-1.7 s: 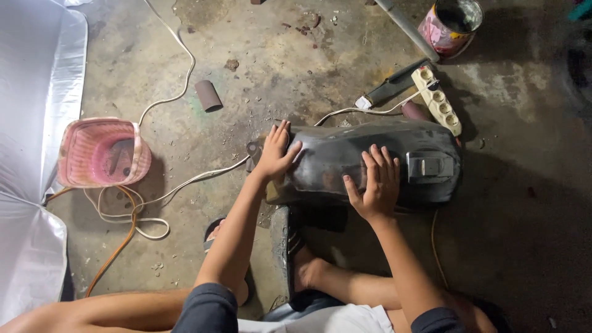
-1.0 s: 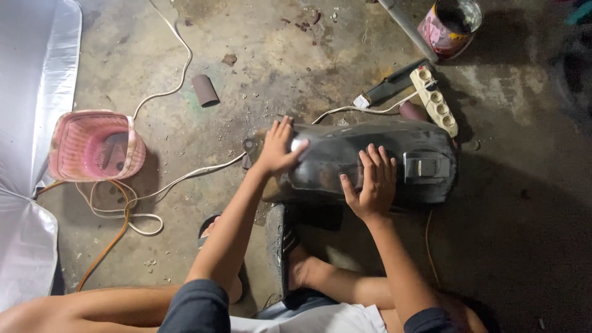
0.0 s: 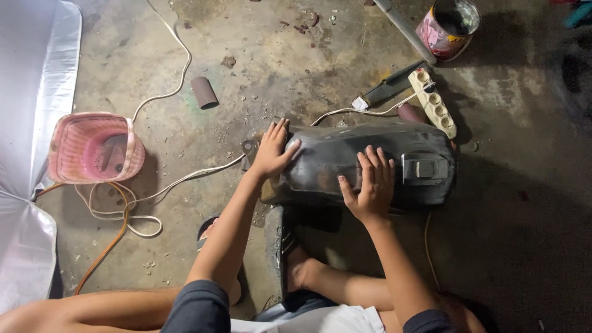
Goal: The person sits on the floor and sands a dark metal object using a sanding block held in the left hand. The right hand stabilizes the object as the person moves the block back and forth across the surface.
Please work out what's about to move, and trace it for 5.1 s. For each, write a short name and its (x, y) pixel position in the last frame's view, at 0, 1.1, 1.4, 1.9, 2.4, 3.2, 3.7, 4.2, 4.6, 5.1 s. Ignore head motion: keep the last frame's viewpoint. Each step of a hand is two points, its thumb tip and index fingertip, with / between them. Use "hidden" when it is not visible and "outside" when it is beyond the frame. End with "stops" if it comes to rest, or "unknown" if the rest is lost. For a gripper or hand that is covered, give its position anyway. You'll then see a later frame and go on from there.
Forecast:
dark sandpaper sanding block: (277, 135) (282, 136) (275, 133) (297, 143) (296, 135) (323, 138) (316, 136) (297, 134) (287, 129) (297, 136)
left hand: (300, 145)/(289, 121) (306, 150)/(297, 127) (298, 143)/(287, 121) (324, 172)/(313, 132) (323, 145)/(309, 134) (355, 143)/(333, 140) (355, 138)/(329, 147) (323, 138)/(306, 130) (317, 138)/(297, 120) (340, 154)/(307, 122)

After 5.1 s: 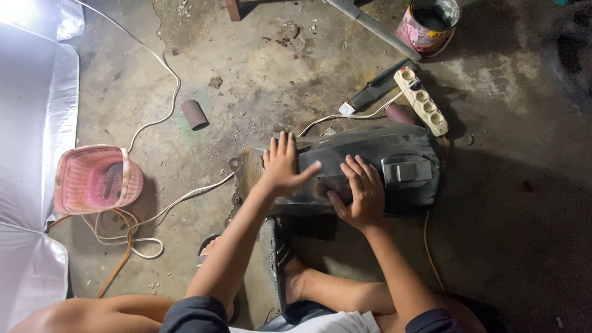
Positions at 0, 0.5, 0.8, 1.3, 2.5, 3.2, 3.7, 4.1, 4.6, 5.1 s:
dark sandpaper sanding block: (282, 150) (282, 149) (280, 153) (279, 152) (268, 150) (273, 153) (272, 149) (274, 153) (271, 154) (269, 159)
left hand: (325, 165)/(293, 134) (322, 166)/(293, 134) (324, 177)/(291, 138) (320, 176)/(289, 137) (300, 157)/(275, 138) (310, 166)/(282, 136) (307, 162)/(279, 134) (311, 167)/(280, 137) (301, 167)/(284, 139) (311, 182)/(277, 147)

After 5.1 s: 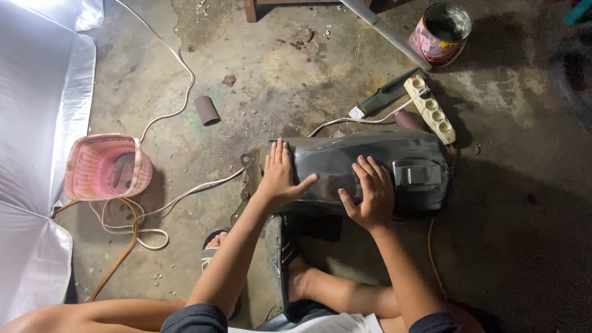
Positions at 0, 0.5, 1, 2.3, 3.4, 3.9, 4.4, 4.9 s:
dark sandpaper sanding block: (279, 155) (271, 158) (283, 154) (295, 156) (270, 163) (273, 159) (275, 160) (279, 159)
left hand: (319, 179)/(287, 144) (303, 171)/(279, 143) (319, 177)/(292, 140) (338, 188)/(309, 143) (296, 170)/(274, 146) (306, 173)/(285, 142) (301, 169)/(284, 145) (308, 175)/(291, 145)
right hand: (338, 190)/(352, 165) (337, 190)/(351, 164) (337, 189)/(351, 164) (338, 189)/(352, 164) (339, 190)/(352, 162) (339, 183)/(350, 166) (332, 174)/(346, 160) (334, 164)/(350, 155)

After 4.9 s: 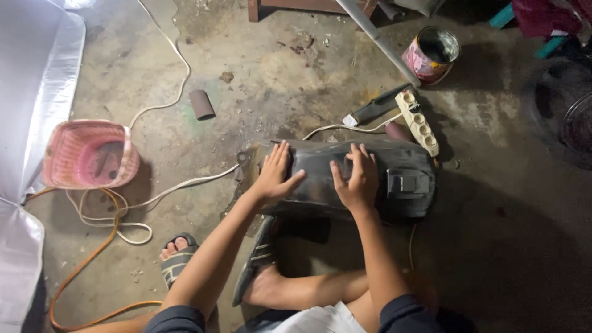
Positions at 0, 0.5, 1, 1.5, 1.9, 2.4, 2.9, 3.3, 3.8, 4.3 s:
dark sandpaper sanding block: (278, 157) (270, 146) (267, 146) (277, 151) (280, 149) (280, 149) (271, 142) (269, 144) (277, 148) (273, 150)
left hand: (306, 174)/(288, 144) (299, 150)/(281, 135) (294, 148)/(276, 133) (301, 164)/(288, 139) (306, 167)/(296, 137) (302, 167)/(295, 138) (295, 152)/(284, 130) (291, 150)/(281, 132) (300, 171)/(292, 138) (300, 162)/(283, 137)
right hand: (331, 165)/(346, 157) (326, 162)/(341, 147) (339, 147)/(349, 153) (341, 141)/(350, 149) (342, 140)/(351, 148) stops

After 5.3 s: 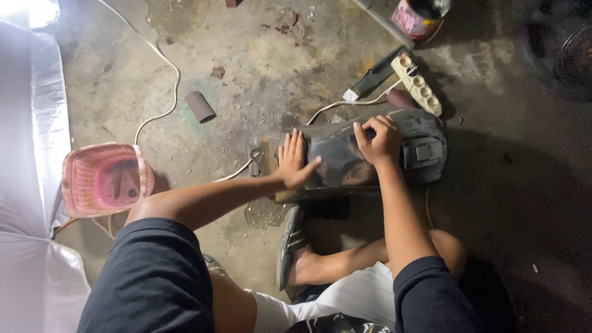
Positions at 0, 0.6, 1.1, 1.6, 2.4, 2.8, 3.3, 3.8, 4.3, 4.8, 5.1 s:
dark sandpaper sanding block: (293, 147) (290, 149) (281, 139) (287, 144) (290, 147) (288, 150) (281, 148) (286, 156) (282, 154) stops
left hand: (323, 159)/(302, 131) (323, 155)/(296, 134) (308, 135)/(288, 126) (322, 146)/(295, 130) (325, 153)/(297, 132) (322, 156)/(295, 135) (308, 142)/(282, 134) (318, 153)/(288, 142) (314, 152)/(282, 140) stops

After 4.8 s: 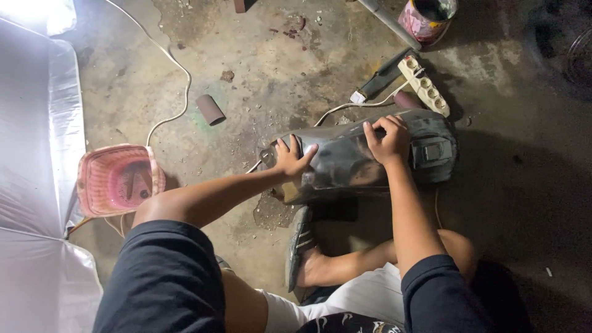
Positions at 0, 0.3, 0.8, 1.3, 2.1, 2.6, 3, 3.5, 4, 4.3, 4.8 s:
left hand: (318, 148)/(290, 135) (322, 149)/(291, 137) (332, 158)/(296, 142) (321, 147)/(290, 133) (330, 156)/(299, 136) (317, 139)/(291, 128) (321, 146)/(295, 129) (312, 140)/(291, 128) (324, 148)/(296, 134) (323, 146)/(295, 136) (313, 135)/(288, 131)

